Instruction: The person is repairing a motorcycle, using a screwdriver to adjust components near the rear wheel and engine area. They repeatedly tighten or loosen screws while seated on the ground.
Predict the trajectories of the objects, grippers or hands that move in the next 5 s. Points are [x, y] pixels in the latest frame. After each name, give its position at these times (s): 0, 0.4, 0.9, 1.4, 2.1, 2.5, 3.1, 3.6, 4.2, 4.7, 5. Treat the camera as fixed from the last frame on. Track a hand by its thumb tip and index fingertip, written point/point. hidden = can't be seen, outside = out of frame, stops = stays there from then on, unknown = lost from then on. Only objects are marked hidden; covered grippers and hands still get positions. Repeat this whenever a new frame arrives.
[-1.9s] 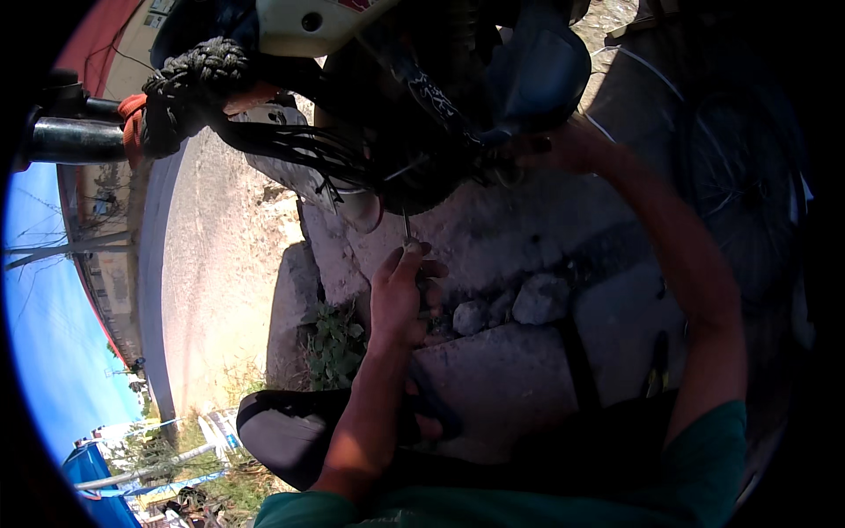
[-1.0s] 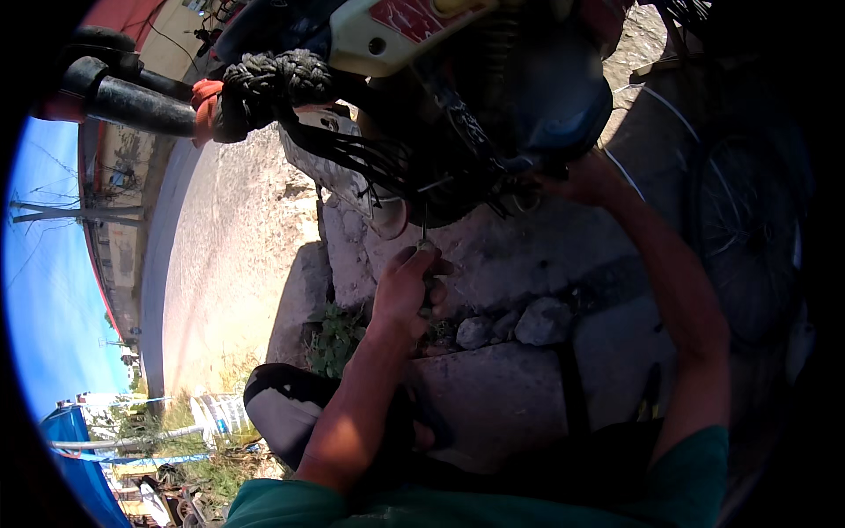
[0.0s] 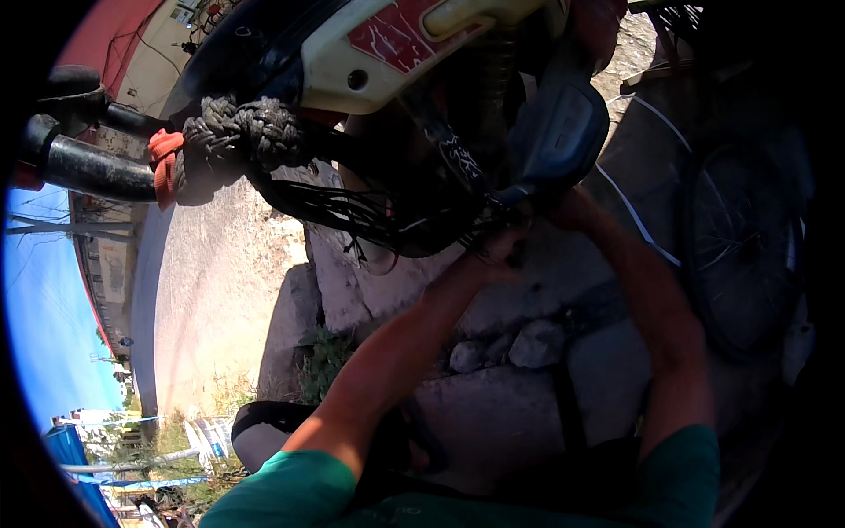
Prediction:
screwdriver with black and yellow handle: [496, 235] [499, 254] [492, 262] [436, 307] [405, 298] [398, 293] [405, 289] [429, 285] [387, 289] [433, 285] [417, 283]
silver metal wrench: hidden hidden hidden [535, 200] [523, 205] [520, 209] stops
left hand: [532, 225]/[532, 234] [522, 253]/[515, 267] [518, 255]/[509, 280] [449, 324]/[448, 321] [394, 301]/[419, 302] [389, 293]/[415, 299] [394, 291]/[420, 294] [430, 288]/[448, 285] [378, 288]/[406, 296] [438, 279]/[456, 280] [414, 284]/[433, 289]
right hand: [531, 201]/[528, 180] [533, 204]/[528, 188] [526, 203]/[525, 180] [555, 214]/[553, 185] [548, 177]/[541, 173] [556, 171]/[530, 169] stops

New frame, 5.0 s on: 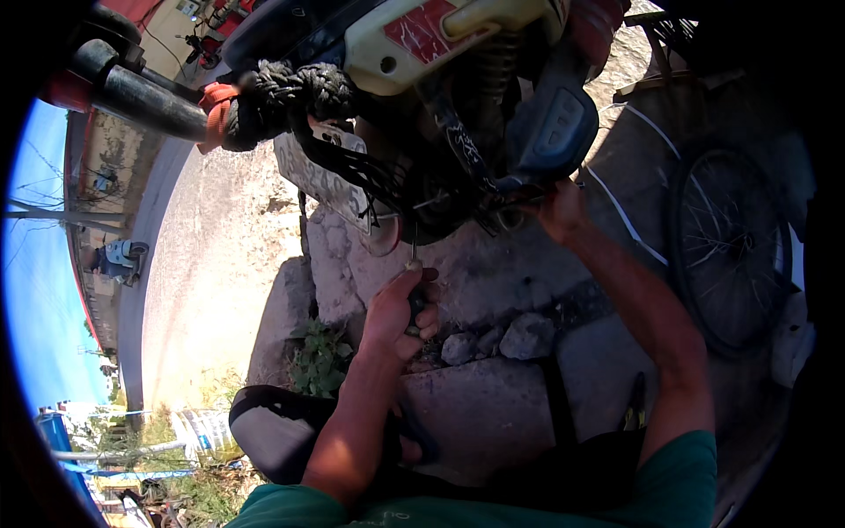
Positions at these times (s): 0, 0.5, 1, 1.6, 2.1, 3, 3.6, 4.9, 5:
screwdriver with black and yellow handle: [415, 268] [440, 268] [424, 270] [431, 267] [405, 279] [424, 268] [471, 248] [491, 220] [491, 214]
left hand: [412, 268]/[429, 275] [448, 262]/[457, 264] [428, 261]/[438, 270] [439, 266]/[452, 268] [404, 279]/[423, 286] [432, 261]/[446, 264] [491, 229]/[500, 234] [521, 219]/[516, 220] [514, 217]/[505, 212]
right hand: [547, 170]/[524, 167] [551, 166]/[530, 163] [532, 187]/[531, 166] [549, 169]/[528, 166] [551, 166]/[527, 167] [546, 171]/[526, 169] [543, 172]/[524, 174] [550, 176]/[527, 188] [547, 174]/[522, 188]

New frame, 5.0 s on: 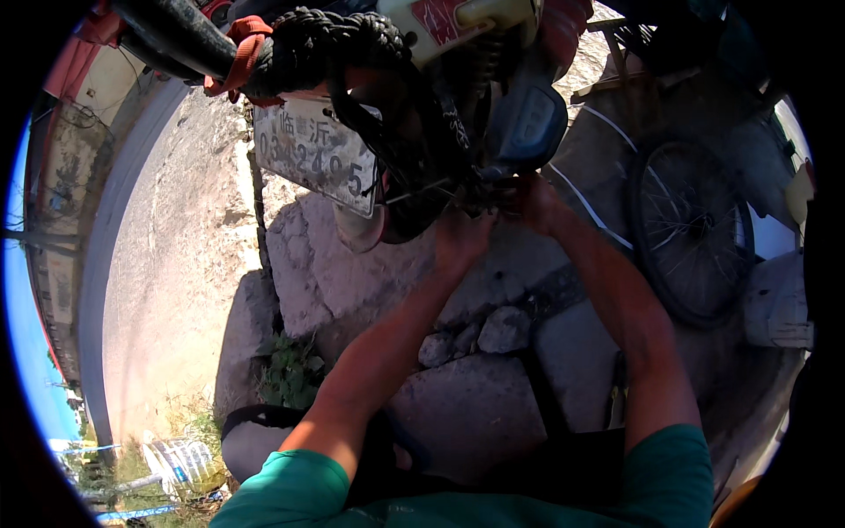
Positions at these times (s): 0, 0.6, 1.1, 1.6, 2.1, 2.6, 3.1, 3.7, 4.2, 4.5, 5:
screwdriver with black and yellow handle: [469, 209] [421, 281] [337, 251] [353, 256] [341, 244] [362, 280] [360, 256] [365, 289] [356, 267] [365, 287] [379, 276]
silver metal wrench: hidden [489, 197] [485, 193] [484, 202] [472, 202] [470, 190] [470, 195] [462, 195] [469, 211] [459, 211] [456, 196]
left hand: [492, 211]/[482, 206] [436, 301]/[432, 295] [339, 257]/[347, 244] [348, 270]/[344, 261] [352, 261]/[349, 250] [360, 299]/[363, 300] [356, 272]/[362, 276] [361, 301]/[366, 311] [352, 281]/[360, 295] [369, 303]/[373, 308] [383, 289]/[387, 295]
right hand: [518, 170]/[494, 184] [523, 166]/[504, 188] [518, 163]/[503, 184] [527, 182]/[514, 201] [514, 195]/[491, 214] [513, 177]/[496, 196] [513, 188]/[498, 201] [505, 185]/[498, 197] [498, 219]/[473, 227] [481, 225]/[451, 233] [482, 205]/[465, 230]

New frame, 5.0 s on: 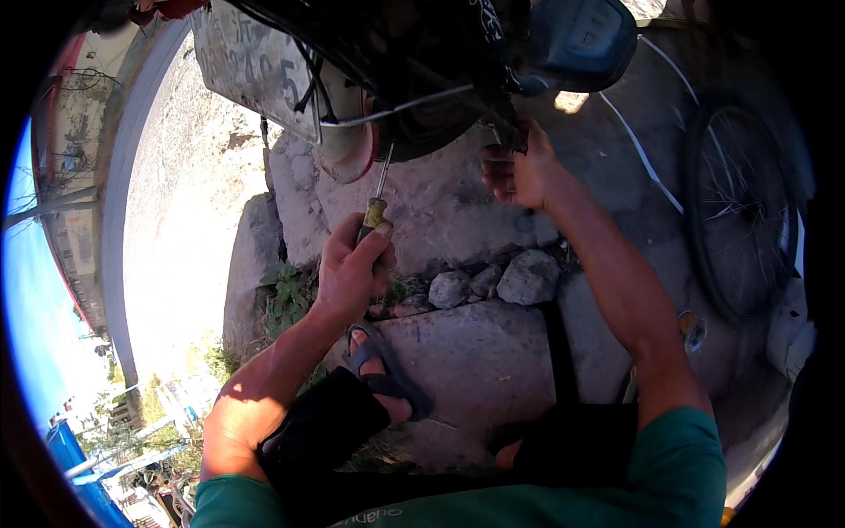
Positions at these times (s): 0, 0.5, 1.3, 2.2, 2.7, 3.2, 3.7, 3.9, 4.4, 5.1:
screwdriver with black and yellow handle: [375, 211] [385, 213] [435, 187] [420, 230] [386, 216] [398, 214] [452, 189] [478, 169] [479, 173] [425, 231]
silver metal wrench: [481, 114] hidden hidden [481, 136] [482, 135] [483, 137] [483, 136] [492, 132] [487, 133] [502, 124]
left hand: [379, 228]/[385, 234] [382, 218]/[390, 213] [449, 179]/[477, 181] [412, 229]/[428, 220] [382, 209]/[403, 210] [391, 209]/[413, 208] [469, 171]/[488, 178] [497, 145]/[511, 146] [493, 147]/[513, 157] [441, 227]/[444, 233]
right hand: [514, 127]/[490, 156] [523, 124]/[483, 122] [509, 129]/[492, 124] [505, 129]/[483, 126] [509, 127]/[487, 124] [511, 126]/[488, 122] [508, 126]/[480, 127] [524, 123]/[509, 123] [520, 117]/[490, 127] [535, 112]/[514, 163]

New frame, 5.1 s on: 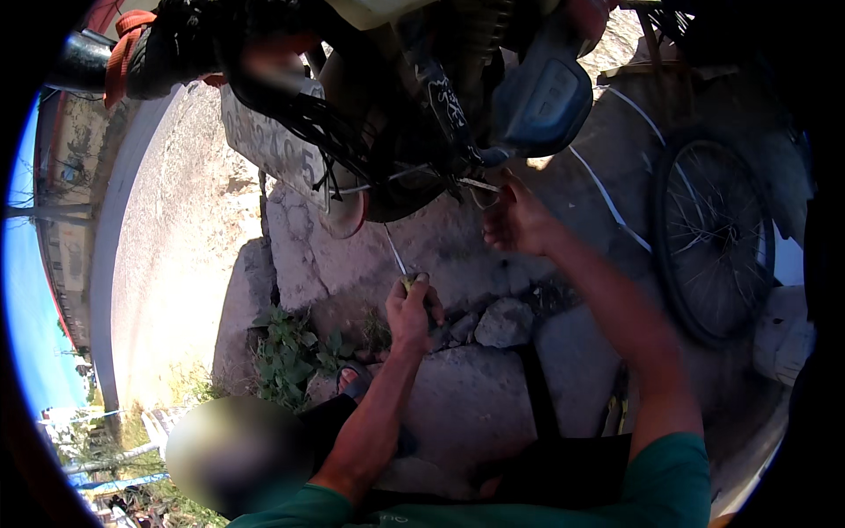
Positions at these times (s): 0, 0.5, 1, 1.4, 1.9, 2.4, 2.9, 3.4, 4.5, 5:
screwdriver with black and yellow handle: [408, 280] [393, 280] [393, 284] [386, 286] [380, 275] [399, 256] [403, 245] [398, 246] [445, 222] [412, 243]
left hand: [422, 276]/[425, 282] [408, 277]/[411, 274] [408, 279]/[412, 275] [404, 282]/[407, 278] [385, 274]/[398, 277] [402, 249]/[424, 260] [400, 244]/[423, 253] [402, 238]/[421, 248] [463, 202]/[483, 216] [420, 248]/[439, 251]
right hand: [507, 171]/[489, 218] [498, 159]/[495, 198] [497, 167]/[495, 205] [490, 175]/[487, 165] [486, 161]/[478, 160] [487, 169]/[480, 164] [488, 167]/[480, 165] [485, 170]/[477, 165] [489, 166]/[484, 163] [489, 163]/[478, 158]

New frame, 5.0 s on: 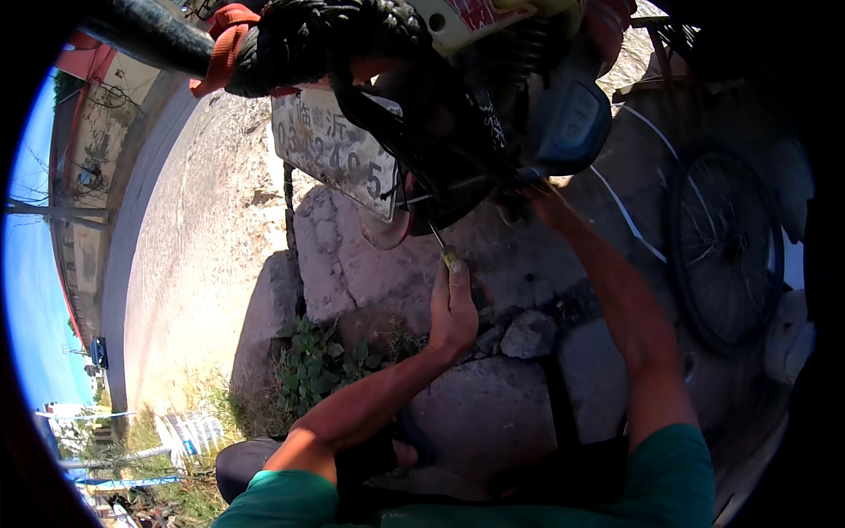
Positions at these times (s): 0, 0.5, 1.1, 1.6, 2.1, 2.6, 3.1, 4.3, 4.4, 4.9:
screwdriver with black and yellow handle: [449, 256] [472, 244] [478, 219] [442, 244] [465, 259] [433, 241] [465, 263] [414, 274] [410, 272] [435, 272]
left hand: [458, 261]/[473, 264] [500, 253]/[505, 271] [507, 223]/[495, 227] [465, 257]/[446, 255] [487, 275]/[481, 281] [458, 259]/[449, 258] [492, 264]/[499, 271] [415, 271]/[428, 278] [412, 270]/[424, 277] [431, 267]/[447, 274]

